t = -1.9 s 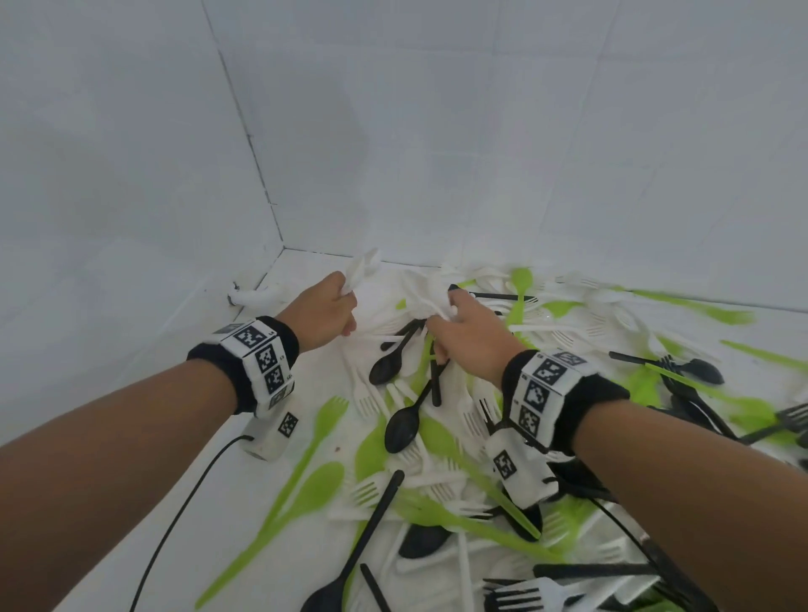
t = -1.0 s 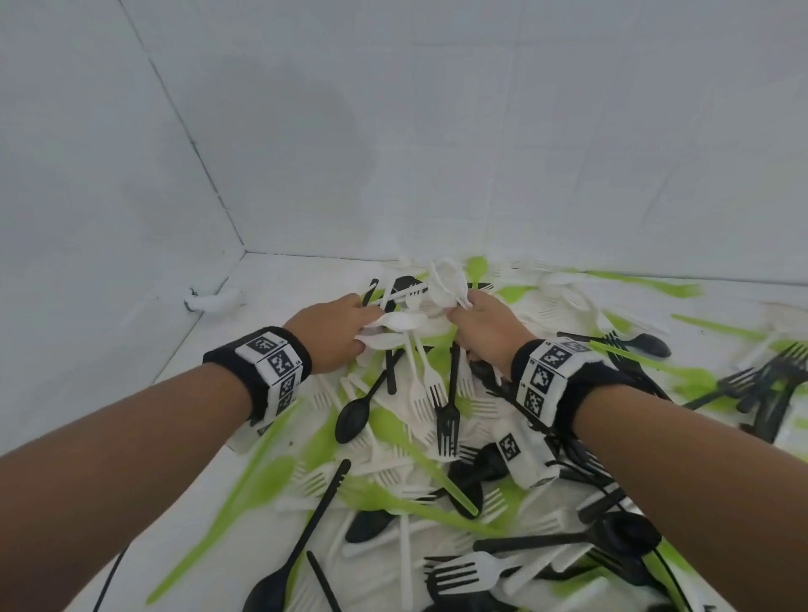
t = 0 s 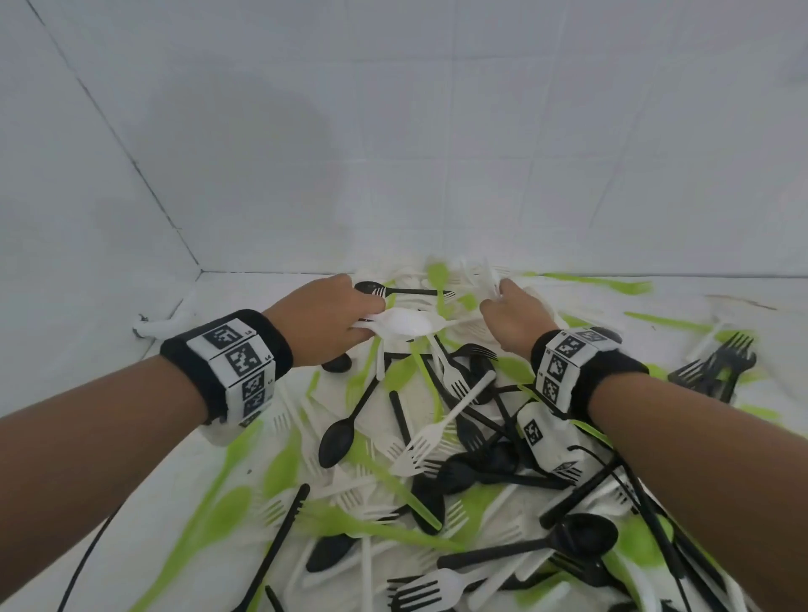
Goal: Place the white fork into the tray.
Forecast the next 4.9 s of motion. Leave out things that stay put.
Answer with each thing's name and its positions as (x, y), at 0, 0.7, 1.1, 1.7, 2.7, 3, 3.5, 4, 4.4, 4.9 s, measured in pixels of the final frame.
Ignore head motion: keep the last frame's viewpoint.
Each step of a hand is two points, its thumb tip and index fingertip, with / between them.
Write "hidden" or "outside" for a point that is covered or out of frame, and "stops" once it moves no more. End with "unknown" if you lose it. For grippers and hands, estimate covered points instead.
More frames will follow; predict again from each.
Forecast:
bunch of white plastic spoons: (484, 281) (467, 278) (481, 288) (419, 304) (533, 332) (624, 391) (622, 448) (638, 507) (623, 494) (687, 444)
small bunch of white plastic spoons: (404, 324) (413, 297) (350, 308) (365, 333) (453, 344) (510, 382) (541, 421) (469, 446) (535, 459) (606, 448)
left hand: (367, 326)/(360, 325) (406, 334)/(404, 330) (347, 335)/(332, 350) (344, 344)/(331, 342) (485, 372)/(478, 379) (547, 417)/(537, 419) (587, 471)/(580, 479) (475, 480)/(503, 479) (577, 499)/(585, 498) (638, 503)/(601, 467)
right hand: (487, 301)/(488, 306) (454, 288)/(457, 300) (467, 304)/(469, 313) (426, 325)/(418, 331) (489, 330)/(487, 351) (565, 377)/(573, 403) (590, 419)/(587, 437) (620, 451)/(615, 491) (553, 472)/(534, 475) (645, 424)/(617, 431)

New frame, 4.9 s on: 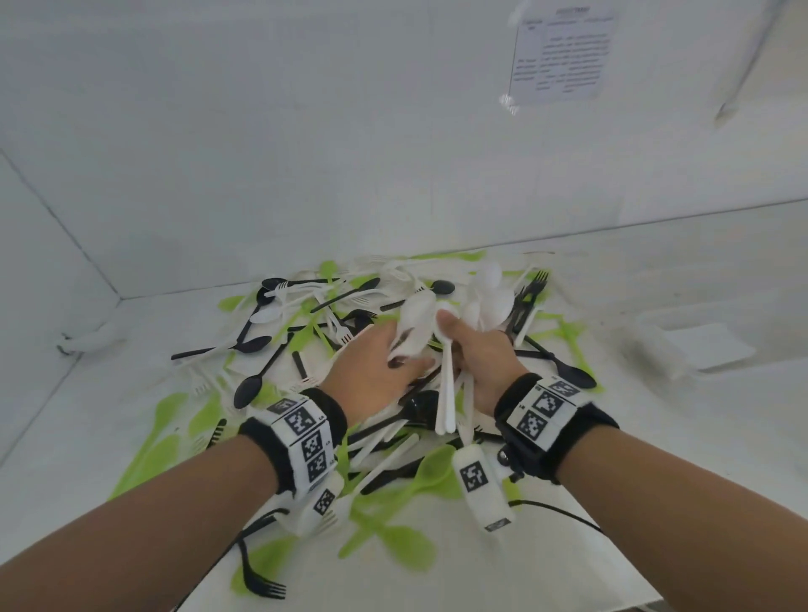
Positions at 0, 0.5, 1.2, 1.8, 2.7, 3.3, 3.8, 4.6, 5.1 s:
bunch of white plastic spoons: (470, 323) (460, 318) (446, 322) (421, 328) (417, 330) (392, 328) (392, 340) (378, 341) (374, 350)
small bunch of white plastic spoons: (412, 328) (405, 322) (348, 319) (360, 342) hidden hidden hidden hidden hidden
left hand: (430, 353)/(416, 345) (423, 344)/(421, 348) (361, 344)/(351, 338) (373, 356)/(383, 365) (393, 326)/(397, 323) (380, 357)/(371, 332) (382, 311)/(376, 319) (378, 296)/(375, 309) (363, 299)/(340, 309)
right hand: (438, 312)/(437, 330) (435, 311)/(430, 330) (427, 307)/(424, 328) (396, 313)/(392, 335) (398, 312)/(396, 313) (366, 329)/(361, 347) (381, 339)/(376, 347) (356, 337)/(356, 370) (397, 312)/(401, 317)

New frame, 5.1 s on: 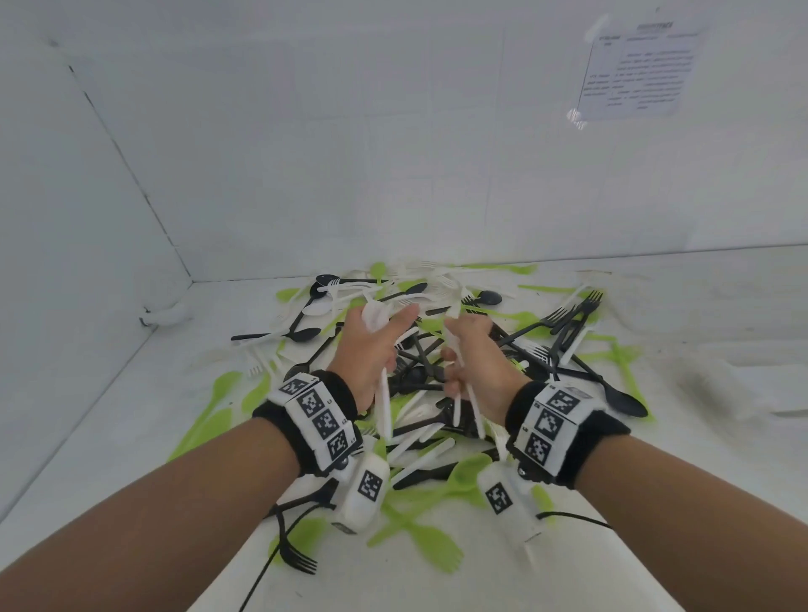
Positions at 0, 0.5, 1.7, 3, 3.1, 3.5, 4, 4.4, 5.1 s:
bunch of white plastic spoons: (419, 351) (399, 379) (485, 329) (778, 385) (777, 395) (796, 415) (789, 421) (794, 419) (804, 398)
left hand: (414, 301)/(391, 309) (378, 312)/(389, 321) (462, 335)/(468, 317) (744, 408)/(732, 346) (757, 413)/(727, 346) (759, 407)/(722, 345) (761, 405)/(724, 345) outside/(730, 345) (760, 418)/(725, 343)
right hand: (445, 317)/(448, 322) (386, 333)/(376, 341) (525, 335)/(512, 317) (803, 380)/(789, 374) (807, 390)/(785, 381) outside outside outside outside

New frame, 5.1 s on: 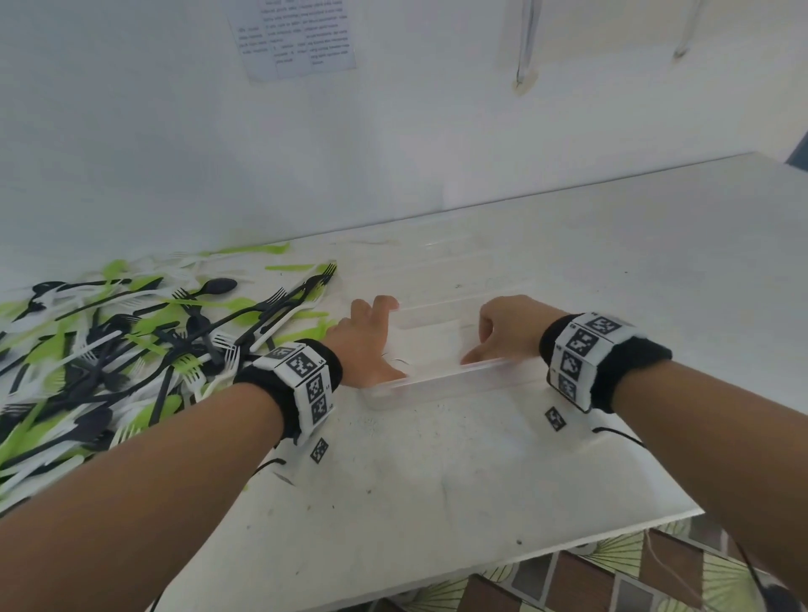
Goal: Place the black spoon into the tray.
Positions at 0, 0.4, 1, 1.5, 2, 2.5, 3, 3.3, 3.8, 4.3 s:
white plastic spoons: hidden hidden hidden hidden hidden (14, 295) outside outside outside outside
left hand: (407, 379)/(394, 308) (410, 378)/(392, 304) (239, 340)/(220, 305) (43, 364)/(34, 347) outside outside outside outside outside outside
right hand: (463, 361)/(490, 345) (463, 362)/(486, 343) (242, 288)/(270, 281) (49, 335)/(108, 319) (14, 328)/(38, 326) (63, 288)/(78, 286) (53, 309)/(68, 307) (23, 284)/(31, 291) (28, 292)/(43, 299) (25, 286)/(40, 300)

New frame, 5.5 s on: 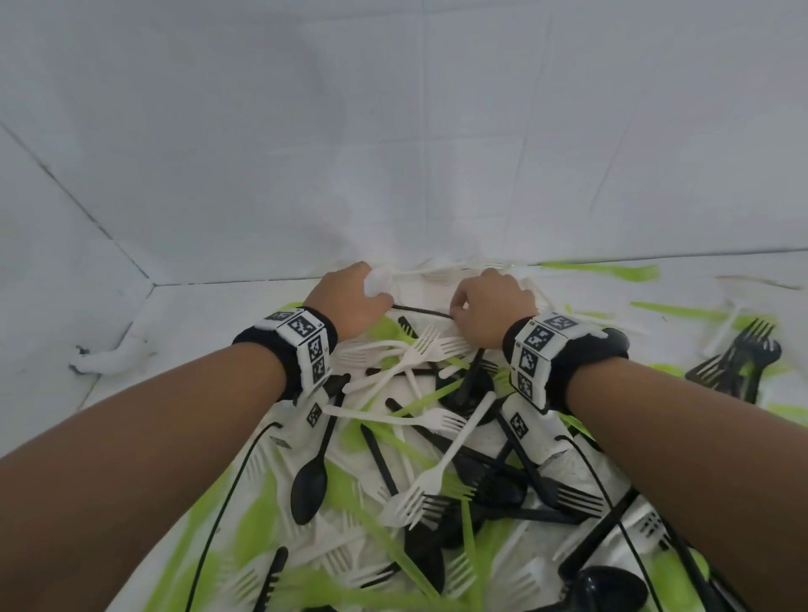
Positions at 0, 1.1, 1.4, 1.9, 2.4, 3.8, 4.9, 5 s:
white plastic spoons: (376, 283) (385, 285) (404, 286) (381, 266) (409, 283) (372, 283) (405, 324) (405, 330)
white plastic spoons: hidden (439, 300) (444, 298) (463, 281) (481, 265) (412, 292) (468, 302) (469, 309)
left hand: (387, 295)/(374, 292) (389, 297)/(378, 292) (422, 313)/(398, 280) (390, 279)/(378, 276) (426, 295)/(397, 274) (362, 294)/(352, 301) (407, 338)/(382, 338) (411, 352)/(394, 338)
right hand: (456, 302)/(455, 305) (436, 320)/(444, 330) (442, 318)/(447, 329) (491, 289)/(502, 275) (492, 271)/(497, 286) (422, 335)/(433, 323) (458, 314)/(477, 312) (457, 323)/(477, 322)

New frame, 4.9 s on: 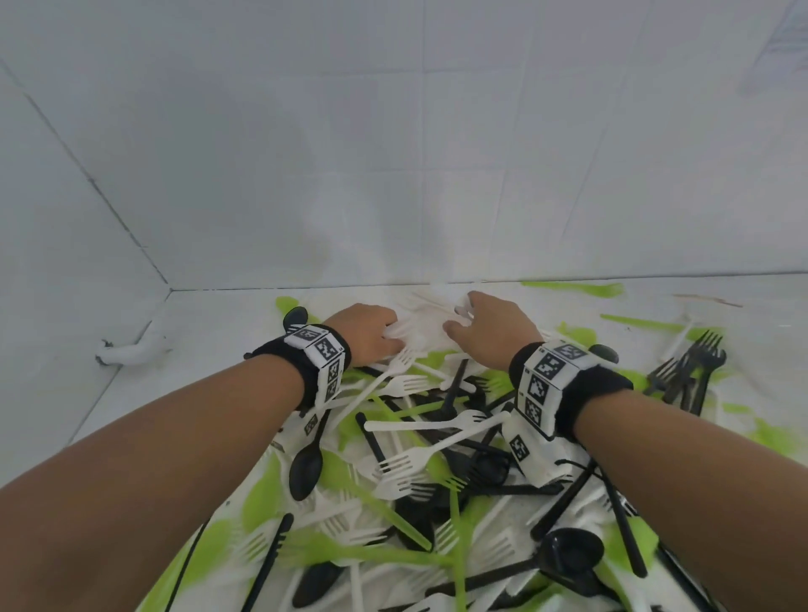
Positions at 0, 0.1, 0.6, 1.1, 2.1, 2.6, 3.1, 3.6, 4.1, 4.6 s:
white plastic spoons: (401, 328) (401, 334) (413, 327) (410, 305) (449, 369) (421, 417) (351, 445) (388, 466) (396, 444) (325, 409)
white plastic spoons: (457, 309) (457, 314) (477, 328) (527, 316) (534, 321) (486, 374) (476, 363) (457, 393) (475, 417) (430, 386)
left hand: (403, 341)/(380, 340) (405, 353)/(391, 341) (407, 337)/(394, 333) (416, 322)/(403, 317) (448, 383)/(443, 384) (423, 430)/(401, 450) (345, 463)/(333, 481) (418, 528)/(392, 487) (400, 487)/(387, 436) (343, 433)/(342, 439)
right hand: (448, 319)/(465, 318) (447, 326)/(465, 326) (470, 336)/(485, 344) (533, 327)/(538, 341) (539, 341)/(542, 332) (494, 396)/(503, 403) (494, 384)/(504, 398) (463, 413)/(484, 427) (487, 473)/(503, 424) (412, 411)/(418, 438)

